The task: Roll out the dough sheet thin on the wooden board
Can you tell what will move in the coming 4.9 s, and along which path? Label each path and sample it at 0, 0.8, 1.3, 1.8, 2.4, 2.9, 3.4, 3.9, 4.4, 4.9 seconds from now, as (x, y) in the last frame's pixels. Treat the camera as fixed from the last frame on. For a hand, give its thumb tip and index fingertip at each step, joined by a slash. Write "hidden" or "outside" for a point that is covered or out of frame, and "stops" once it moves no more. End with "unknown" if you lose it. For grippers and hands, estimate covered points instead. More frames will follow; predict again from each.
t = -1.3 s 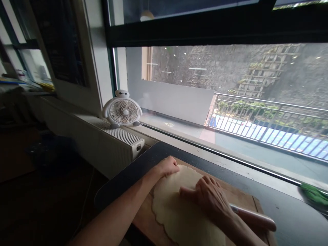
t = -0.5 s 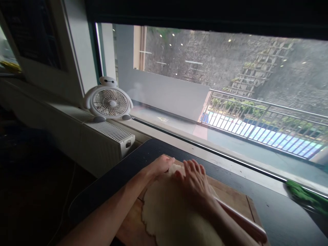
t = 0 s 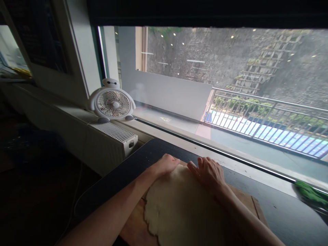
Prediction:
pale dough sheet: (182, 208) (176, 211) (170, 213) (175, 213) (179, 214) (224, 211) (210, 210) (202, 202) (195, 205) (200, 208)
rolling pin with red label: (223, 191) (229, 201) (222, 208) (223, 195) (244, 210) (327, 237) (253, 211) (246, 219) (228, 202) (227, 188)
left hand: (180, 161)/(173, 169) (174, 168)/(171, 171) (172, 168)/(170, 170) (173, 167)/(170, 171) (186, 180)/(185, 180) (215, 180)/(209, 178) (193, 186)/(196, 181) (187, 192)/(190, 187) (184, 195)/(174, 171) (184, 193)/(173, 173)
right hand: (193, 164)/(199, 169) (190, 170)/(190, 172) (184, 170)/(184, 163) (183, 167)/(187, 165) (208, 184)/(212, 188) (277, 188)/(270, 194) (216, 183)/(216, 190) (207, 187)/(206, 194) (196, 167)/(195, 163) (199, 158)/(200, 155)

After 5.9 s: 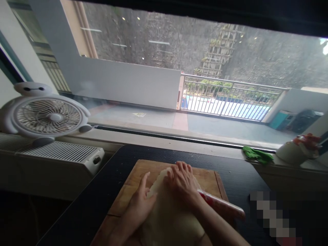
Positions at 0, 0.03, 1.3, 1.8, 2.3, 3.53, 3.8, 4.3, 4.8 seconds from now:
pale dough sheet: (172, 212) (173, 212) (178, 204) (169, 212) (166, 210) (186, 194) (177, 208) stops
rolling pin with red label: (204, 195) (203, 192) (225, 194) (199, 186) (194, 194) (228, 192) (222, 193) (220, 202) (246, 202)
left hand: (157, 193)/(149, 175) (157, 193)/(149, 174) (173, 174)/(170, 169) (158, 179)/(159, 174) (153, 179)/(156, 174) unknown
right hand: (172, 170)/(174, 170) (172, 169)/(174, 168) (198, 170)/(202, 176) (169, 165)/(172, 164) (164, 169)/(167, 163) (206, 164)/(206, 165) (198, 171)/(199, 172) (197, 192)/(195, 186) (205, 187)/(208, 182)

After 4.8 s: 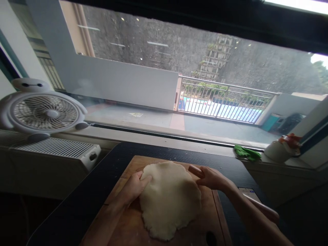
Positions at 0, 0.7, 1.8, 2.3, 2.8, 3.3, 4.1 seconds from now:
pale dough sheet: (170, 198) (161, 197) (166, 198) (167, 198) (163, 203) (163, 198) (175, 197)
rolling pin with red label: (231, 191) (184, 184) (195, 179) (194, 179) (185, 181) (185, 175) hidden
left hand: (153, 176)/(154, 177) (148, 173)/(149, 177) (164, 159)/(162, 160) (163, 157)/(165, 157) (151, 169)/(148, 171) (145, 172)/(143, 177) (160, 173)/(160, 174)
right hand: (196, 180)/(199, 175) (159, 165)/(161, 156) (166, 179)/(172, 178) (167, 177)/(171, 179) (157, 164)/(158, 161) (157, 159)/(160, 155) unknown

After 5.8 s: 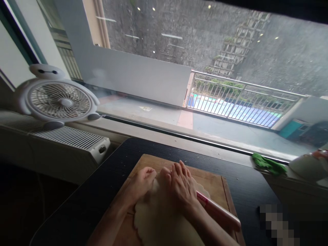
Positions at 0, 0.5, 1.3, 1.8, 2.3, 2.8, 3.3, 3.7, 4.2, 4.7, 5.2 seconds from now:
pale dough sheet: (169, 213) (178, 215) (175, 204) (170, 208) (174, 204) (171, 205) (170, 206) (173, 214) (178, 225) (176, 213) (177, 208)
rolling pin with red label: (200, 197) (206, 195) (215, 191) (204, 195) (201, 178) (197, 182) (196, 178) (210, 183) (217, 204) (213, 195) (210, 182)
left hand: (156, 172)/(156, 175) (178, 179)/(171, 178) (165, 181)/(165, 181) (156, 181)/(157, 178) (155, 181)/(157, 177) (155, 181)/(156, 178) (155, 181)/(157, 181) unknown

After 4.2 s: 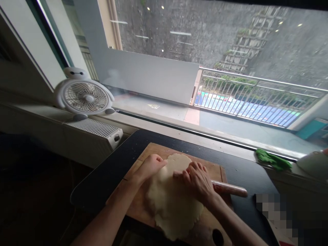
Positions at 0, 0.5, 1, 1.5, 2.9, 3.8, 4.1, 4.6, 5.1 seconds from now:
rolling pin with red label: (210, 184) (208, 177) (206, 168) (209, 173) (203, 186) (198, 179) (200, 177) (204, 178) (199, 183)
right hand: (186, 170)/(188, 171) (185, 155)/(186, 152) (185, 148)/(189, 144) (187, 151)/(190, 156) (175, 156)/(177, 148) (173, 151)/(177, 147) (176, 148)/(180, 147) (188, 157)/(190, 158) (180, 164)/(180, 156)

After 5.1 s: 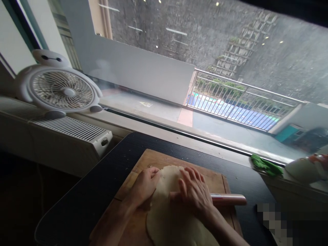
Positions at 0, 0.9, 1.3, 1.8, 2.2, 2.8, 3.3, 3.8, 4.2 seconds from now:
rolling pin with red label: (208, 199) (213, 214) (214, 209) (213, 209) (212, 191) (208, 187) (206, 179) (202, 172) (202, 174)
left hand: (162, 172)/(163, 176) (190, 183)/(190, 178) (192, 179)/(195, 165) (191, 183)/(195, 167) (192, 154)/(191, 150) (194, 158)/(191, 150) (192, 154)/(189, 148) (189, 155)/(188, 149) (190, 161)/(191, 151)
right hand: (185, 177)/(184, 166) (214, 201)/(213, 207) (213, 195)/(209, 185) (210, 195)/(207, 186) (216, 191)/(216, 188) (209, 193)/(209, 186) (212, 178)/(211, 172) (210, 164)/(208, 159) (209, 169)/(209, 162)

